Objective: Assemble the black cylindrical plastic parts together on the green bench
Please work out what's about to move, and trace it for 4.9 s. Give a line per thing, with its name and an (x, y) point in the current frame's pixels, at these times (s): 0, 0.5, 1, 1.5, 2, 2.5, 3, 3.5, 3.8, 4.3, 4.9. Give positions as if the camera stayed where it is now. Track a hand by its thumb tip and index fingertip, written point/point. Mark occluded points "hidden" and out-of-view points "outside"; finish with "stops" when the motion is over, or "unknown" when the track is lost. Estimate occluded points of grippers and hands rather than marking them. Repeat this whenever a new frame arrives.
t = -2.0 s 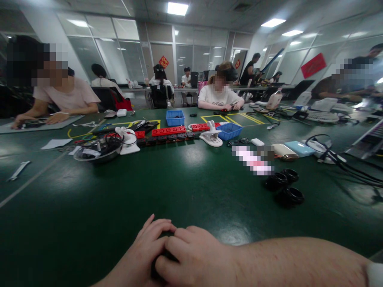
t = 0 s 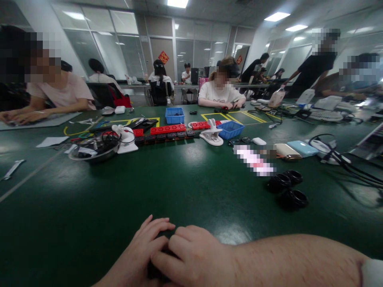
left hand: (166, 278)/(177, 243) (168, 282)/(176, 241) (170, 279)/(176, 240) (166, 276)/(176, 247) (165, 273)/(178, 242) (167, 272)/(180, 234) (167, 280)/(178, 239) (170, 279)/(178, 240) (168, 272)/(177, 233) (169, 280)/(178, 235) (167, 276)/(176, 242)
right hand: outside/(160, 261) outside/(167, 265) outside/(167, 254) outside/(160, 278) outside outside/(150, 265) outside/(166, 264) outside outside outside/(165, 256) outside/(162, 280)

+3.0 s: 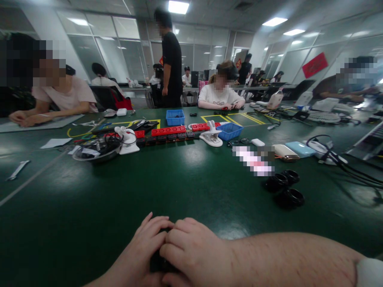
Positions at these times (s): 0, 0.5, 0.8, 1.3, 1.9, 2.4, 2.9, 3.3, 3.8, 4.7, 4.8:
black cylindrical plastic part: (163, 258) (163, 258) (163, 257) (162, 257) (162, 258) (163, 257) (164, 258) (164, 256) (163, 252) (165, 241) (165, 240)
left hand: (167, 275)/(178, 236) (170, 274)/(178, 237) (169, 268)/(177, 230) (169, 276)/(178, 232) (167, 271)/(176, 239) (167, 269)/(176, 229) (169, 274)/(179, 231) (170, 277)/(179, 236) (164, 262)/(175, 236) (165, 251)/(173, 230) (164, 250)/(173, 230)
right hand: (161, 286)/(167, 258) outside outside (158, 285)/(166, 250) outside/(162, 273) outside outside/(158, 245) (159, 286)/(169, 252) (160, 277)/(170, 248) (164, 256)/(165, 234) (165, 256)/(163, 234)

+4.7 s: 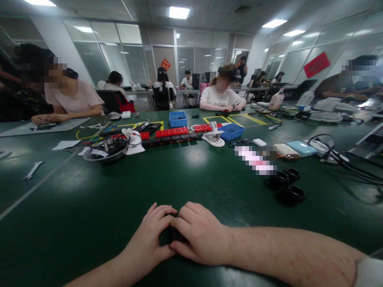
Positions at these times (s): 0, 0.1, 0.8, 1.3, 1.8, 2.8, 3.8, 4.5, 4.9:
black cylindrical plastic part: (174, 234) (173, 233) (173, 234) (180, 232) (175, 235) (181, 232) (174, 236) (181, 237) (176, 237)
left hand: (173, 243)/(180, 224) (172, 243)/(180, 225) (177, 245)/(182, 220) (178, 250)/(179, 226) (172, 243)/(181, 222) (175, 248)/(181, 224) (178, 249)/(183, 225) (178, 250)/(185, 221) (178, 253)/(183, 228)
right hand: (173, 246)/(173, 226) (174, 246)/(172, 227) (182, 244)/(173, 255) (168, 257)/(171, 215) (178, 250)/(168, 241) (174, 254)/(169, 219) (181, 260)/(174, 260) (168, 275)/(166, 221) (170, 258)/(175, 235)

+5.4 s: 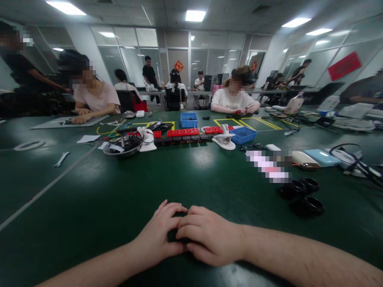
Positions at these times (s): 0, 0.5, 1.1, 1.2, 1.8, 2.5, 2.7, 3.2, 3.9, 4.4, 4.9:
black cylindrical plastic part: (183, 234) (181, 236) (187, 234) (186, 233) (183, 236) (191, 237) (189, 235) (185, 235) (189, 235) (191, 236) (186, 236)
left hand: (184, 248)/(190, 230) (187, 249)/(188, 237) (186, 251)/(192, 227) (186, 250)/(191, 230) (188, 251)/(188, 238) (186, 249)/(193, 225) (188, 251)/(191, 230) (186, 248)/(193, 228) (181, 244)/(192, 231) (185, 249)/(193, 226) (185, 249)/(192, 230)
right hand: (189, 250)/(177, 244) (196, 253)/(182, 265) (179, 257)/(181, 226) (181, 249)/(182, 231) (197, 251)/(185, 256) (186, 254)/(183, 230) (182, 252)/(188, 230) (191, 250)/(182, 237) (191, 261)/(176, 263) (180, 257)/(183, 220) (191, 250)/(186, 239)

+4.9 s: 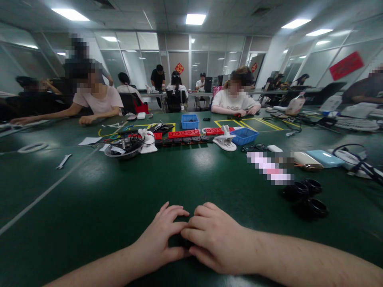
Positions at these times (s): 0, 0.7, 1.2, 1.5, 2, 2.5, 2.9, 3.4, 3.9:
left hand: (186, 252)/(193, 232) (185, 250)/(193, 234) (187, 251)/(195, 223) (185, 252)/(195, 229) (185, 254)/(190, 241) (187, 251)/(194, 227) (186, 253)/(195, 229) (187, 253)/(191, 238) (188, 251)/(195, 231)
right hand: (191, 253)/(187, 242) (195, 263)/(184, 267) (187, 276)/(175, 238) (186, 252)/(186, 240) (197, 259)/(189, 267) (192, 256)/(179, 240) (181, 254)/(188, 232) (197, 260)/(189, 261) (200, 257)/(184, 252)

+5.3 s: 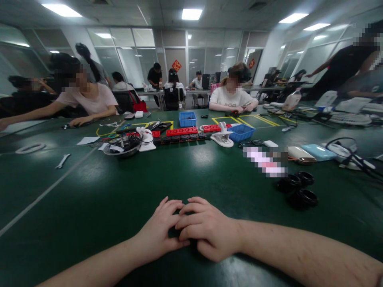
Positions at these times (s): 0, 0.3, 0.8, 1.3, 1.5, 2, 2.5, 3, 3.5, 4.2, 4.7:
left hand: (189, 243)/(191, 226) (188, 241)/(193, 219) (187, 241)/(194, 221) (188, 241)/(190, 230) (189, 241)/(194, 218) (186, 243)/(194, 222) (188, 243)/(189, 231) (188, 243)/(192, 223) (187, 244)/(194, 221) (190, 244)/(192, 229) (185, 242)/(194, 221)
right hand: (198, 244)/(184, 248) (190, 243)/(177, 218) (184, 238)/(180, 225) (194, 242)/(187, 248) (194, 246)/(183, 246) (182, 247)/(183, 223) (196, 244)/(185, 248) (198, 249)/(176, 247) (180, 249)/(181, 225) (193, 244)/(184, 247) (182, 257)/(177, 222)

